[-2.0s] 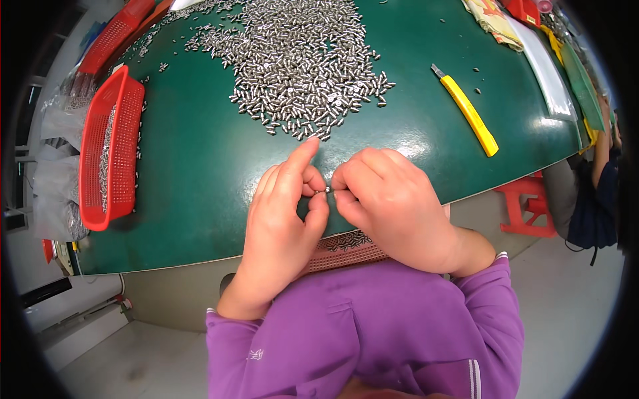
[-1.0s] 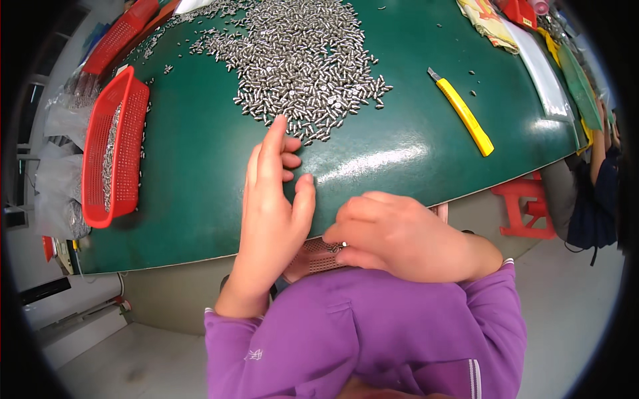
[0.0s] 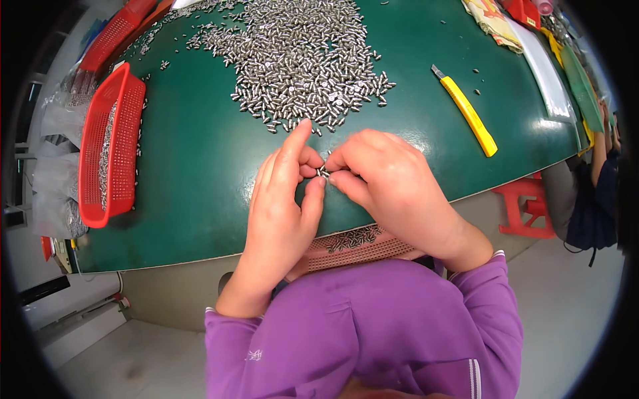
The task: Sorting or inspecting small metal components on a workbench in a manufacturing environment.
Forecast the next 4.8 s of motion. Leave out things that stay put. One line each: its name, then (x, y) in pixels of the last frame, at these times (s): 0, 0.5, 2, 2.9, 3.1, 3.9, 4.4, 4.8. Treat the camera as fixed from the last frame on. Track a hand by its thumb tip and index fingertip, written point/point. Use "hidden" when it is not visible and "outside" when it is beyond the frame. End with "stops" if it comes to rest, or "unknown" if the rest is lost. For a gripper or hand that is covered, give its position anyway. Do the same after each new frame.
bunch of small metal pins: (323, 172) (323, 172) (327, 176) (323, 178) (312, 181) hidden hidden hidden
left hand: (313, 180)/(306, 118) (313, 176)/(298, 114) (313, 179)/(305, 122) (309, 182)/(290, 116) (301, 179)/(279, 116) (309, 151)/(298, 103) (323, 177)/(321, 126) (326, 183)/(326, 134)
right hand: (344, 178)/(342, 166) (340, 180)/(345, 172) (335, 184)/(335, 172) (331, 186)/(331, 169) (329, 190)/(327, 175) (344, 146)/(332, 113) (350, 173)/(344, 154) (349, 181)/(345, 167)

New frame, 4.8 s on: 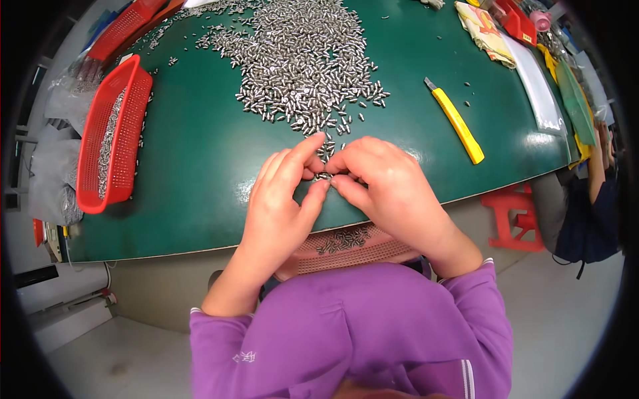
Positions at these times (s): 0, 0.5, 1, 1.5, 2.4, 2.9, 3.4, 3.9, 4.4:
left hand: (319, 183)/(322, 137) (314, 183)/(326, 142) (309, 185)/(320, 135) (308, 185)/(317, 132) (306, 182)/(313, 127) (317, 192)/(309, 127) (315, 190)/(311, 128) (315, 181)/(310, 130) (319, 190)/(316, 139)

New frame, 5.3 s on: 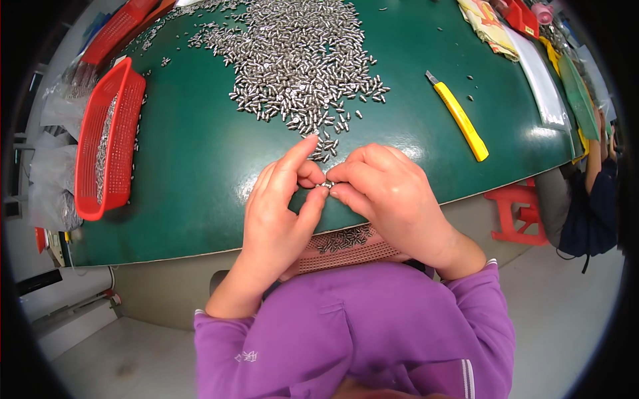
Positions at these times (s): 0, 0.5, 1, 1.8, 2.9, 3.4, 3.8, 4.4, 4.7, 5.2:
bunch of small metal pins: hidden hidden hidden hidden hidden hidden hidden (320, 163) (322, 174) (321, 177)
left hand: (317, 189)/(316, 137) (318, 191)/(317, 139) (302, 194)/(307, 130) (292, 188)/(285, 125) (295, 184)/(293, 125) (293, 186)/(292, 126) (290, 184)/(287, 124) (307, 174)/(306, 114) (314, 180)/(311, 121) (311, 188)/(310, 127)
right hand: (342, 194)/(340, 178) (353, 191)/(348, 174) (355, 185)/(352, 174) (347, 198)/(332, 176) (352, 184)/(352, 171) (346, 204)/(335, 173) (329, 218)/(321, 194) (336, 174)/(334, 157) (340, 184)/(343, 170) (340, 181)/(346, 172)

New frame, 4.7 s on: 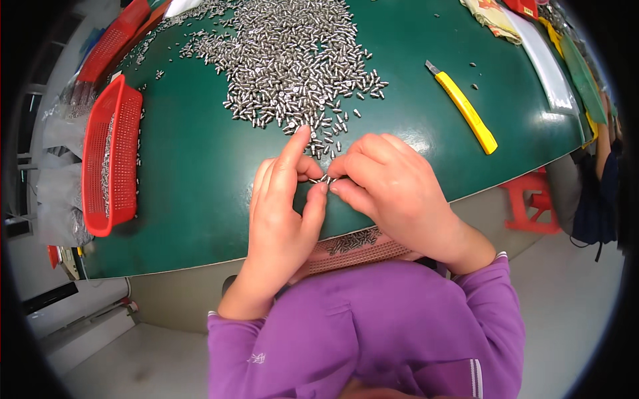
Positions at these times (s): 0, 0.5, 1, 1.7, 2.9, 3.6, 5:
bunch of small metal pins: hidden hidden hidden hidden hidden (320, 159) (317, 175)
left hand: (316, 185)/(306, 126) (313, 194)/(305, 132) (305, 189)/(291, 129) (311, 187)/(296, 129) (303, 194)/(296, 132) (304, 187)/(300, 126) (310, 183)/(294, 129)
right hand: (341, 189)/(343, 174) (342, 185)/(347, 175) (348, 179)/(349, 170) (337, 186)/(346, 175) (338, 191)/(340, 178) (345, 172)/(338, 159) (339, 184)/(337, 171)

